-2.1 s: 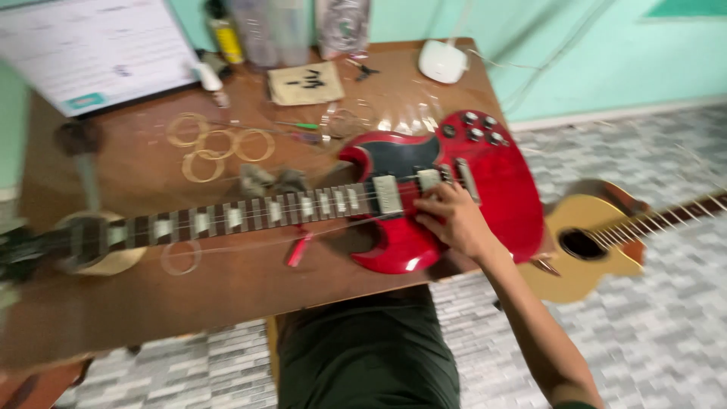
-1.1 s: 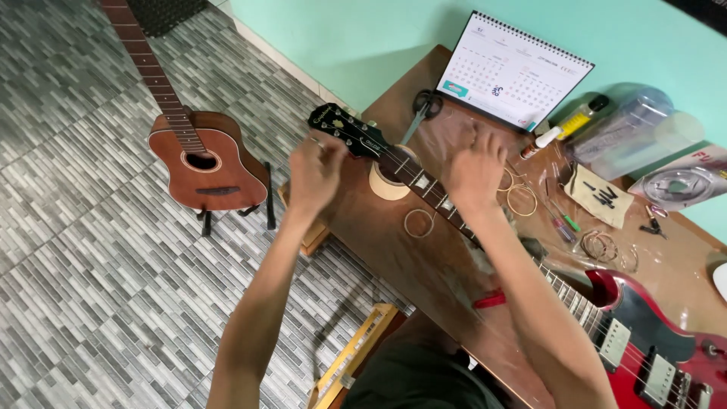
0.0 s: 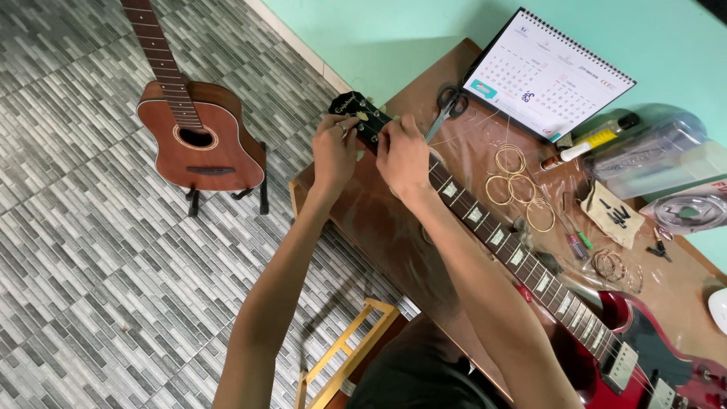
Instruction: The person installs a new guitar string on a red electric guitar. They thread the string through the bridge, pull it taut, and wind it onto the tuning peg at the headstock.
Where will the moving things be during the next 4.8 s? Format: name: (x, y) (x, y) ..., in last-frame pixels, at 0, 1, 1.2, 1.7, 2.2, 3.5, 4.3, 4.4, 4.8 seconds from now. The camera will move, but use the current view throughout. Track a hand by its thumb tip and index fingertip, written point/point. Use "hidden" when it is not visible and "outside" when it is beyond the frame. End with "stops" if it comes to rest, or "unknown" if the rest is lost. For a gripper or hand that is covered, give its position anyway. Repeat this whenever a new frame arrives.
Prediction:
left hand: (351, 128)/(356, 119) (352, 129)/(357, 123) (353, 129)/(357, 123) (353, 128)/(357, 122) (348, 129)/(352, 122) (324, 127)/(318, 129) (297, 126)/(296, 128) (282, 123)/(283, 124) (234, 115)/(233, 114)
right hand: (382, 135)/(386, 137) (381, 138)/(384, 139) (380, 138)/(384, 139) (376, 136)/(380, 138) (379, 131)/(370, 130) (377, 138)/(373, 136) (378, 145)/(376, 144) (391, 151)/(390, 151) (467, 176)/(462, 168)

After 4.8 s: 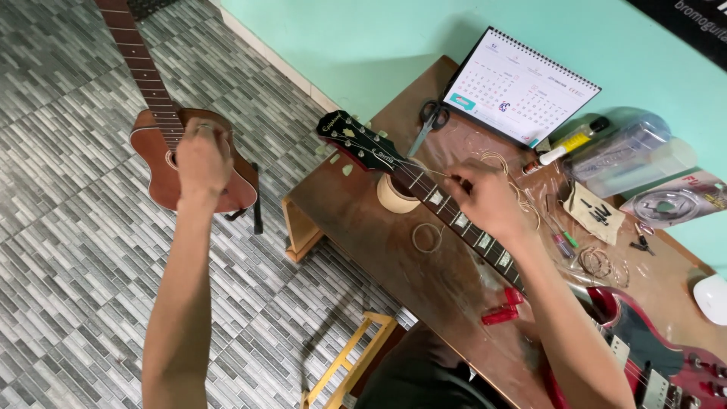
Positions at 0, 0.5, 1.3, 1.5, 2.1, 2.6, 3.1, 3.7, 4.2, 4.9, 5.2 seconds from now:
red plastic string winder: (503, 311) (503, 311) (503, 311) (503, 311) (503, 311) (403, 246) (312, 187) (333, 171) (334, 162) (337, 161) (340, 167)
thin steel guitar string: (359, 147) (370, 147) (378, 152) (384, 154) stops
left hand: (224, 138)/(223, 137) (169, 152)/(170, 156) (313, 284)/(316, 282) (358, 281)/(357, 280) (501, 317)/(494, 296) (478, 312)/(478, 289) (312, 183)/(309, 177) (328, 172)/(324, 165) (324, 159)/(312, 152) (332, 163)/(318, 162) (331, 179)/(317, 181)
right hand: (447, 183)/(441, 177) (431, 190)/(425, 186) (418, 205)/(411, 182) (423, 211)/(412, 186) (434, 215)/(414, 186) (434, 215)/(410, 182) (431, 215)/(414, 178) (428, 216)/(413, 180) (429, 216)/(438, 181) stops

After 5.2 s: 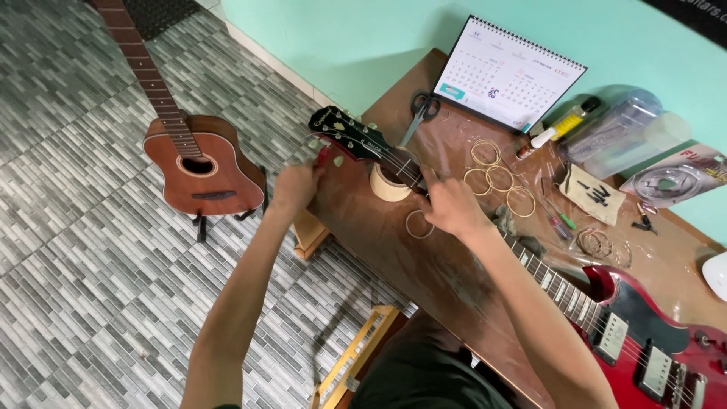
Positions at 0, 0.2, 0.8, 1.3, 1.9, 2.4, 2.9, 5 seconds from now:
thin steel guitar string: (371, 144) (370, 146) (372, 146) (372, 148) (370, 147) (370, 146) (369, 146) (468, 230)
left hand: (323, 172)/(311, 176) (323, 158)/(311, 164) (319, 171)/(308, 176) (317, 170)/(305, 175) (310, 169)/(303, 173) (313, 166)/(302, 173) (316, 157)/(305, 164) unknown
right hand: (418, 200)/(422, 172) (417, 201)/(422, 175) (418, 201)/(424, 178) (420, 202)/(423, 173) (420, 201)/(424, 172) (420, 202)/(423, 171) (418, 201)/(423, 171) outside

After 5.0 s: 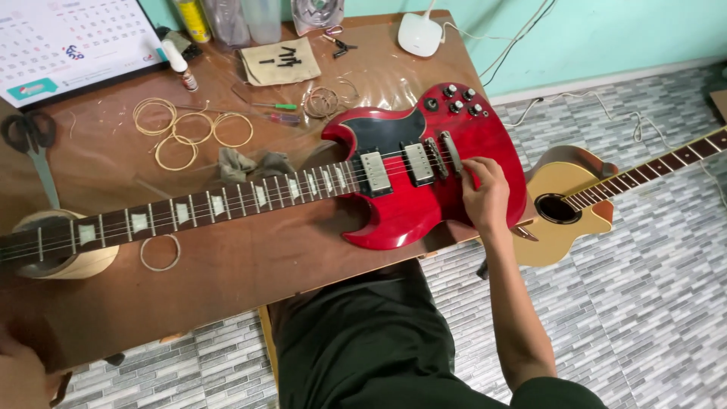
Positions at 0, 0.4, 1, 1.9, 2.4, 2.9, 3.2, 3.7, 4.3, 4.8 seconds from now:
red plastic string winder: hidden hidden (20, 325) (231, 281) (220, 273) (213, 300) (208, 320) stops
thin steel guitar string: (216, 214) (216, 214) (216, 214) outside outside outside outside outside outside outside
right hand: (465, 169)/(463, 163) (447, 177)/(442, 160) (285, 250)/(304, 200) (244, 257)/(243, 250) (245, 259)/(247, 246) outside outside outside outside outside

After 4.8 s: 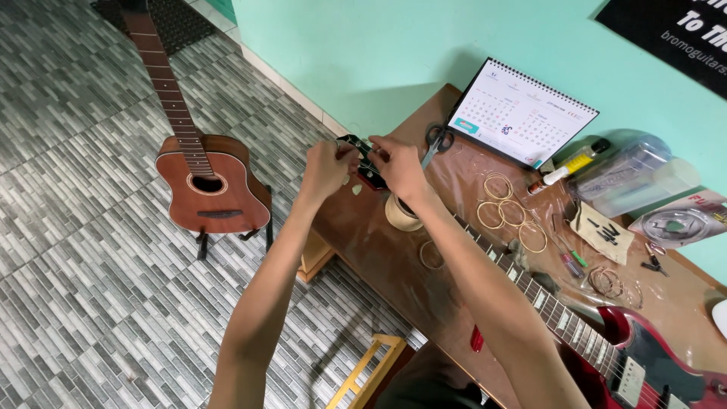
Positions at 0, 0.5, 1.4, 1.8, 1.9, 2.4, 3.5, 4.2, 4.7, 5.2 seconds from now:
thin steel guitar string: (362, 152) (352, 155) (365, 157) (363, 154) (357, 152) (353, 158) (352, 158) (353, 158) (341, 166) (353, 154)
left hand: (356, 151)/(358, 154) (353, 152)/(353, 152) (359, 157)/(357, 155) (357, 147)/(355, 149) (346, 148)/(347, 148) (344, 156)/(348, 155) (349, 165)/(337, 148) (354, 167)/(347, 165) (330, 169)/(331, 175) (343, 156)/(347, 155)
right hand: (369, 152)/(370, 137) (360, 163)/(358, 165) (373, 161)/(373, 160) (373, 159)/(368, 153) (378, 156)/(375, 150) (379, 135)/(372, 124) (369, 160)/(361, 159) (356, 164)/(350, 153) (361, 160)/(354, 152) (359, 156)/(361, 158)

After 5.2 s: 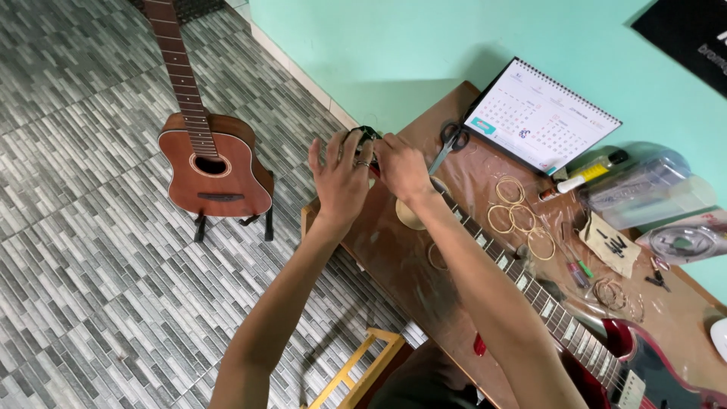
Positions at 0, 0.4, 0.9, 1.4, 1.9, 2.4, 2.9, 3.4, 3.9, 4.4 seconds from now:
left hand: (364, 148)/(368, 147) (368, 167)/(370, 168) (360, 146)/(365, 146) (360, 151)/(359, 159) (371, 148)/(371, 149) (372, 157)/(373, 154) (369, 161)/(365, 167) (359, 143)/(358, 148) (364, 142)/(363, 143) (366, 152)/(366, 154)
right hand: (377, 148)/(379, 151) (380, 154)/(378, 153) (382, 150)/(383, 157) (383, 154)/(377, 150) (380, 151)/(375, 145) (388, 156)/(381, 151) (383, 153)/(376, 147) (355, 168)/(352, 165) (354, 166)/(343, 169) (396, 160)/(393, 167)

